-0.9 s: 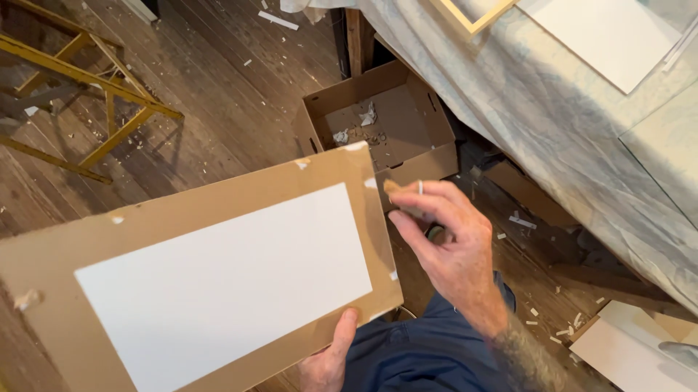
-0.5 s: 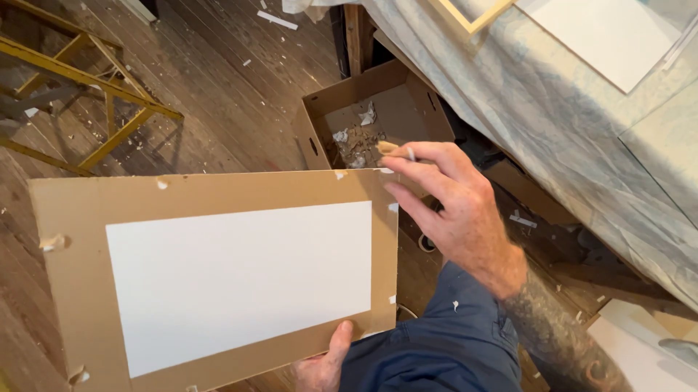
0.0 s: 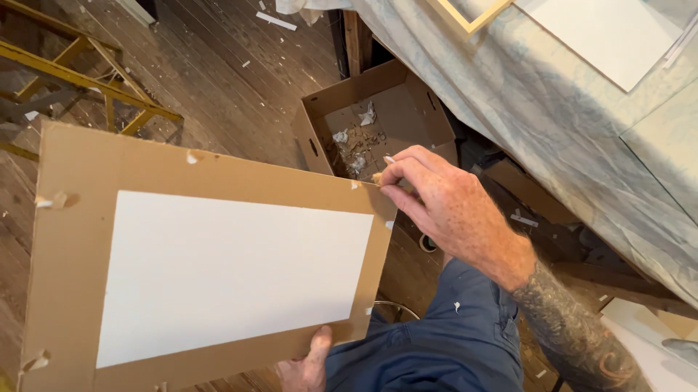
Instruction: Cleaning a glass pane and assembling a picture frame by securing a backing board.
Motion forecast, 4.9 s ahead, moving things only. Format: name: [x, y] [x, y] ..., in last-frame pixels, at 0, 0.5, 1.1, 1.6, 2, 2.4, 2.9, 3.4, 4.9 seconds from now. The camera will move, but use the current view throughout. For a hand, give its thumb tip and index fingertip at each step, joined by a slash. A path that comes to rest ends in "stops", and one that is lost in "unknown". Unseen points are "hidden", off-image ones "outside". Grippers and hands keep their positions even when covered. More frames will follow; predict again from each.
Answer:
brown backing board with white centre: [227, 270] [263, 209] [271, 173] [264, 187] [285, 191] [281, 193] [278, 194] [315, 201] [334, 214]
crumpled strip of brown tape: [380, 177] [393, 172] [391, 155] [387, 113] hidden hidden hidden hidden hidden
small scrap of brown tape: [53, 200] [173, 110] [199, 102] [203, 129] [243, 124] [239, 106] [229, 102] [296, 103] [336, 88]
left hand: [325, 330]/[290, 314] [309, 301]/[316, 280] [315, 222]/[302, 225] [301, 222]/[284, 239] [310, 233]/[295, 239] [315, 253]/[295, 259] [312, 256]/[286, 264] [329, 262]/[306, 272] [332, 276]/[322, 286]
right hand: [387, 188]/[389, 185] [403, 186]/[403, 184] [402, 155]/[404, 155] [389, 115]/[391, 105] [373, 109]/[374, 115] [363, 163]/[357, 158] [367, 159]/[362, 155] [345, 108]/[337, 96] [339, 99]/[330, 77]

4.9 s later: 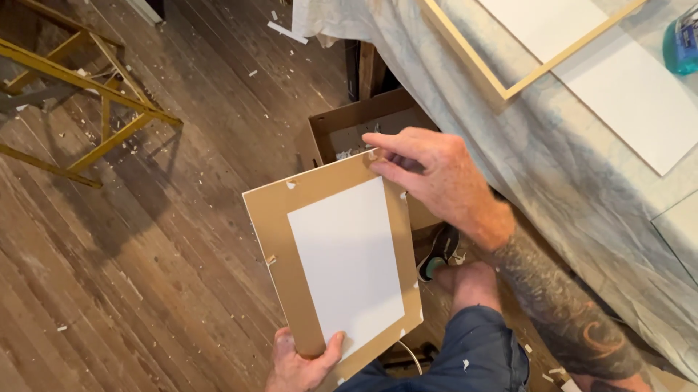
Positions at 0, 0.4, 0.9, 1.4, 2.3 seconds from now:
brown backing board with white centre: [347, 265] [341, 280] [311, 335] [303, 313] [314, 309]
small scrap of brown tape: [373, 155] [379, 172] [389, 276] [393, 158] hidden
left hand: [341, 336]/[329, 346] [321, 351]/[288, 329] [315, 294]/[292, 302] [285, 276]/[278, 277] [312, 271]/[305, 265]
right hand: [375, 166]/[368, 143] [391, 167]/[389, 171] [401, 291]/[407, 292] [392, 159]/[393, 155] [367, 247]/[349, 228]

